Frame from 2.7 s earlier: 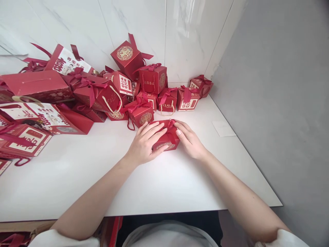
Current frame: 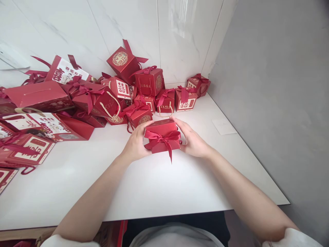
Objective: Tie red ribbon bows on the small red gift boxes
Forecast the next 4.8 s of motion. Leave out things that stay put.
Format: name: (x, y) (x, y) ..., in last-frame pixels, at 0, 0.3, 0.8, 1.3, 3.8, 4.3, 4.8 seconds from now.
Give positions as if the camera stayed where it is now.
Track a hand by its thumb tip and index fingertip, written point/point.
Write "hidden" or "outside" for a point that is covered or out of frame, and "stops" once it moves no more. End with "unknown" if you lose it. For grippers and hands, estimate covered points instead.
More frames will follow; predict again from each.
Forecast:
left hand: (157, 148)/(152, 122) (157, 149)/(151, 118) (159, 152)/(146, 116) (154, 136)/(154, 124) unknown
right hand: (175, 142)/(171, 117) (174, 144)/(172, 117) (171, 155)/(170, 122) (175, 128)/(171, 122) (187, 133)/(186, 134) (185, 134)/(184, 135) (182, 131)/(181, 133)

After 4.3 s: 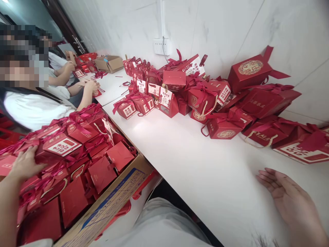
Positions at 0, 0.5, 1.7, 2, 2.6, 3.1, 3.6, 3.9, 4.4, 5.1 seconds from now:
red gift box with white double-happiness label and bow: outside outside outside outside (305, 169) (267, 156) (256, 156) (255, 156) (254, 155) (258, 157)
right hand: (275, 173)/(270, 172) (276, 168)/(266, 167) outside outside (293, 177)/(328, 157) (303, 161)/(287, 156) (297, 162)/(281, 159) (293, 163)/(277, 160) (285, 162)/(271, 158) (288, 163)/(278, 161)

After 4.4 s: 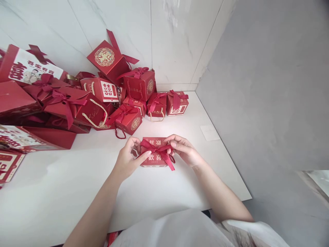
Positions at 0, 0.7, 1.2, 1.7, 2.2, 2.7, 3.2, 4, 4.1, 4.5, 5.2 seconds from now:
red gift box with white double-happiness label and bow: (155, 152) (156, 153) (158, 156) (159, 156) (160, 158) (159, 157) (161, 161) (159, 162) (159, 162) (159, 164) (156, 161)
left hand: (149, 152)/(140, 148) (147, 167)/(133, 178) (146, 167)/(133, 176) (157, 156)/(159, 151) (157, 155)/(158, 157) (157, 156)/(157, 156) (158, 160)/(160, 161) (148, 152)/(150, 151) (148, 151)/(150, 147) (151, 150)/(154, 148) (144, 146)/(149, 147)
right hand: (170, 143)/(165, 143) (171, 142)/(168, 143) (174, 140)/(169, 142) (171, 149)/(168, 147) (171, 146)/(167, 144) (170, 153)/(165, 146) (169, 146)/(164, 139) (165, 147)/(162, 146) (166, 146)/(162, 146) (164, 146)/(161, 149) (166, 144)/(163, 143)

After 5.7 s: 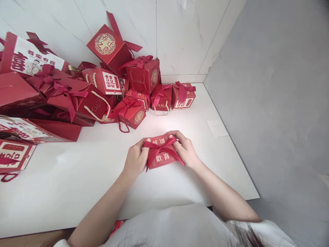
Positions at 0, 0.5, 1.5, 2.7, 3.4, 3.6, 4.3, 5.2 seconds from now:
red gift box with white double-happiness label and bow: (161, 151) (162, 152) (159, 154) (160, 154) (158, 152) (153, 147) (153, 147) (157, 156)
left hand: (149, 140)/(154, 146) (149, 142)/(155, 146) (150, 142)/(154, 145) (148, 144)/(152, 144) (148, 141)/(152, 145) (142, 137)/(146, 140) (143, 137)/(146, 136) (159, 153)/(154, 133)
right hand: (170, 136)/(167, 136) (171, 137)/(167, 138) (166, 157)/(162, 155) (165, 178)/(161, 150) (162, 161)/(157, 162) (162, 167)/(159, 168) (172, 160)/(170, 162) (169, 146)/(165, 137)

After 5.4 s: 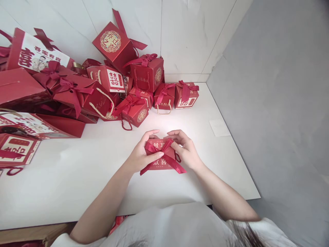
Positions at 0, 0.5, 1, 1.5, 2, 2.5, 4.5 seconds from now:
red gift box with white double-happiness label and bow: (160, 154) (160, 153) (161, 153) (161, 154) (163, 152) (165, 150) (158, 135)
left hand: (163, 152)/(160, 132) (162, 152)/(159, 133) (163, 152)/(161, 134) (152, 148)/(157, 135) (151, 139)/(156, 146) (152, 137)/(153, 131) (157, 146)/(152, 131)
right hand: (170, 142)/(169, 136) (167, 144)/(164, 138) (170, 141)/(163, 140) (168, 140)/(165, 140) (170, 138)/(166, 138) (175, 141)/(174, 131) (176, 142)/(170, 121)

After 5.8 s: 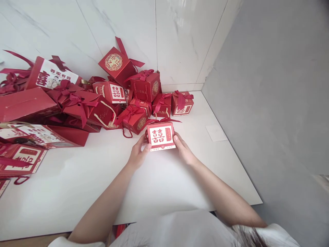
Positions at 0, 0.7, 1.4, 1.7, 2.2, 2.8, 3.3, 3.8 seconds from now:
left hand: (150, 143)/(149, 131) (150, 142)/(150, 132) (150, 142)/(152, 134) (150, 142)/(152, 134) (150, 142)/(152, 134) (150, 142)/(152, 134) (146, 138)/(142, 130) (149, 144)/(142, 128)

